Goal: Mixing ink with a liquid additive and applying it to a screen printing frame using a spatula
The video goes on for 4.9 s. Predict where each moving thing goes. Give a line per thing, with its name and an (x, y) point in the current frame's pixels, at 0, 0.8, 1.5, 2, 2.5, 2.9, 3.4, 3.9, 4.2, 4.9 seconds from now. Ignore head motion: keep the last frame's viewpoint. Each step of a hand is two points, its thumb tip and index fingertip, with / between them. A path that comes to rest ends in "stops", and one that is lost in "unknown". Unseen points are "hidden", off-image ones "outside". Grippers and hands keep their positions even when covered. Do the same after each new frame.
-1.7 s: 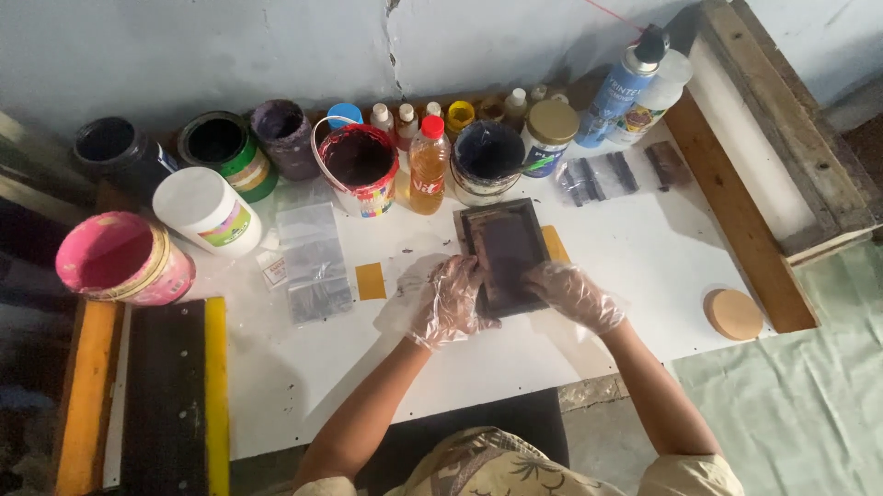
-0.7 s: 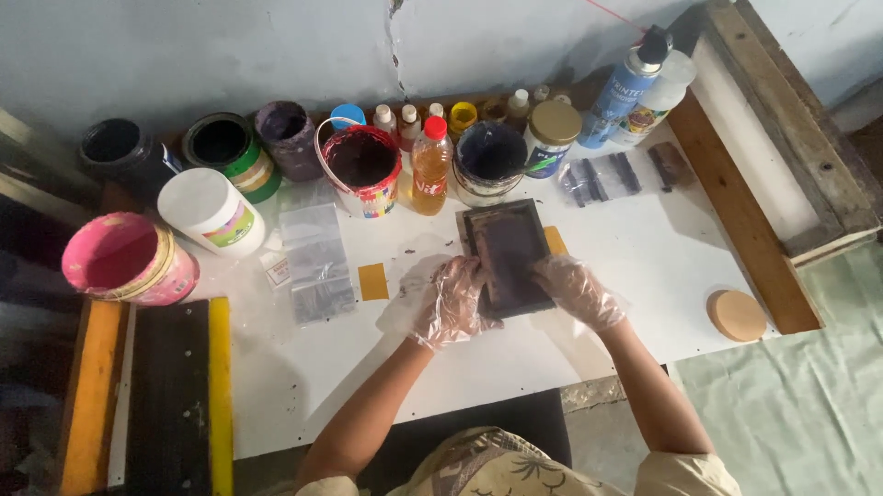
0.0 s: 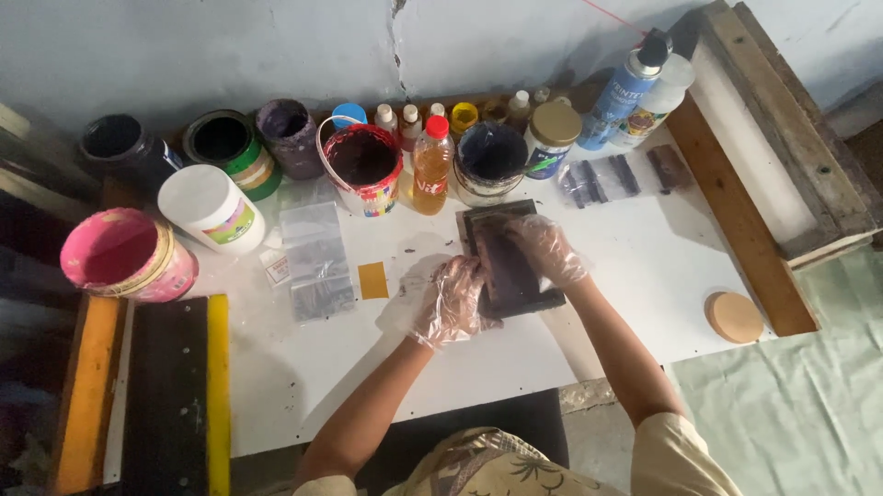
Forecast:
small dark wooden screen printing frame: (512, 258) (512, 258) (511, 258) (510, 258) (515, 258) (515, 257) (513, 258) (513, 259) (516, 258) (577, 246)
small ink-stained yellow spatula card: (506, 231) (534, 287) (548, 311) (543, 304) (517, 304) stops
left hand: (505, 318)/(488, 273) (508, 327)/(490, 270) (499, 327)/(487, 270) (498, 331)/(487, 269) (505, 332)/(487, 267) (479, 286)/(467, 258) (476, 285)/(466, 263) (471, 287)/(463, 270) (467, 289)/(458, 274) (463, 287)/(457, 274)
right hand: (503, 231)/(502, 220) (529, 292)/(530, 285) (524, 311)/(533, 314) (533, 302)/(530, 297) (554, 276)/(558, 269) (543, 277)/(556, 273) (532, 278)/(551, 278) (542, 275)/(552, 278) (546, 273)/(554, 275) (607, 265)/(612, 276)

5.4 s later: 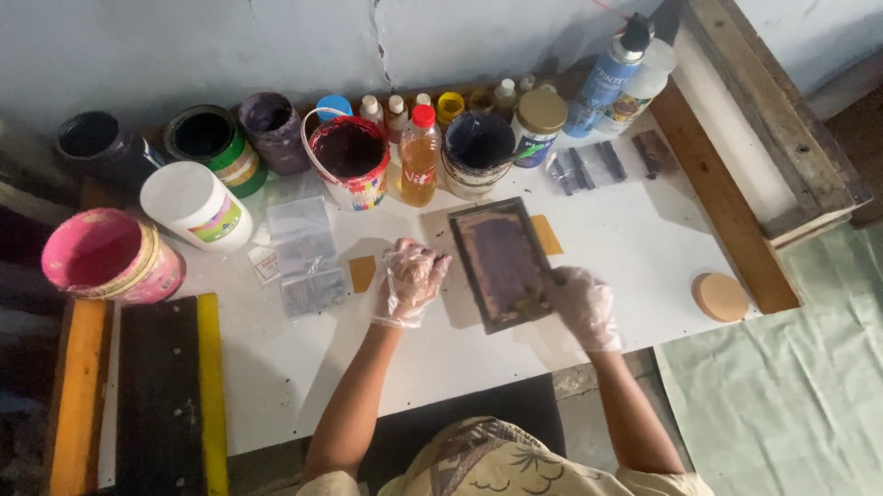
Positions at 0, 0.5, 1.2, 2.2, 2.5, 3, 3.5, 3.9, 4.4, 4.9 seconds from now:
small dark wooden screen printing frame: (504, 265) (473, 252) (465, 253) stops
small ink-stained yellow spatula card: (526, 306) (526, 306) (526, 306) (526, 306) (526, 306) (526, 306) (526, 306) (472, 287) (462, 246) (447, 237)
left hand: (447, 260)/(433, 264) (448, 267)/(434, 269) (438, 268)/(427, 283) (426, 266)/(439, 270) (437, 265)/(436, 274) (443, 269)/(423, 277) (433, 258)/(416, 253) (443, 307)/(431, 236) (443, 309)/(427, 242) (444, 307)/(429, 245)
right hand: (538, 277)/(542, 282) (503, 267)/(507, 276) (493, 265)/(497, 279) (492, 267)/(498, 273) (493, 268)/(499, 274) (490, 270)/(500, 273) (514, 268)/(517, 262) (469, 308)/(469, 293) (474, 252)/(473, 247) (464, 244)/(460, 238)

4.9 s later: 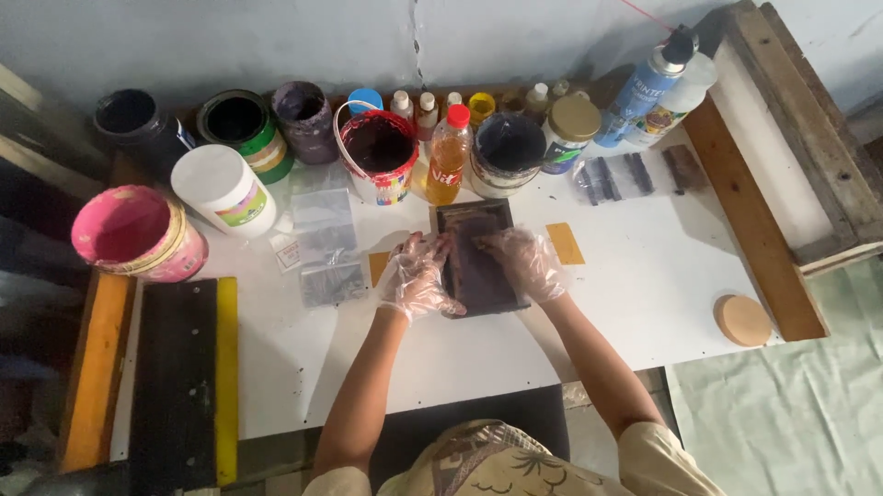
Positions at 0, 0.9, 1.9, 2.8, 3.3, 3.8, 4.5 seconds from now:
small ink-stained yellow spatula card: (483, 242) (495, 286) (492, 288) (484, 254) (492, 291) (483, 237) (497, 296)
right hand: (485, 247)/(481, 241) (483, 283)/(485, 277) (492, 292)/(492, 284) (484, 266)/(480, 255) (487, 299)/(486, 288) (479, 242)/(476, 233) (502, 297)/(497, 289)

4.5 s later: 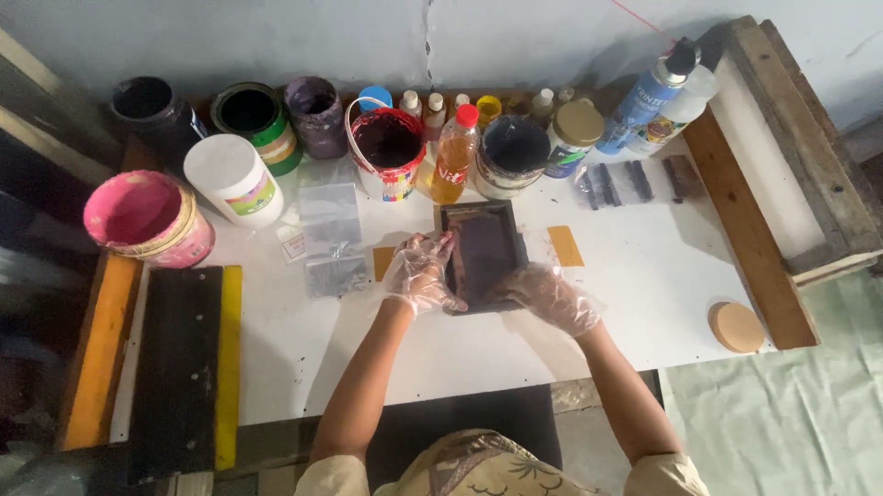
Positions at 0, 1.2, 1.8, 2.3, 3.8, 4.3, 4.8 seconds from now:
small ink-stained yellow spatula card: (498, 293) (498, 259) (487, 256) (501, 247) (510, 294) (502, 296) (503, 295)
right hand: (503, 293)/(499, 285) (489, 259)/(491, 259) (490, 262)/(484, 254) (497, 250)/(495, 243) (509, 299)/(516, 285) (498, 301)/(505, 300) (497, 306)/(504, 300)

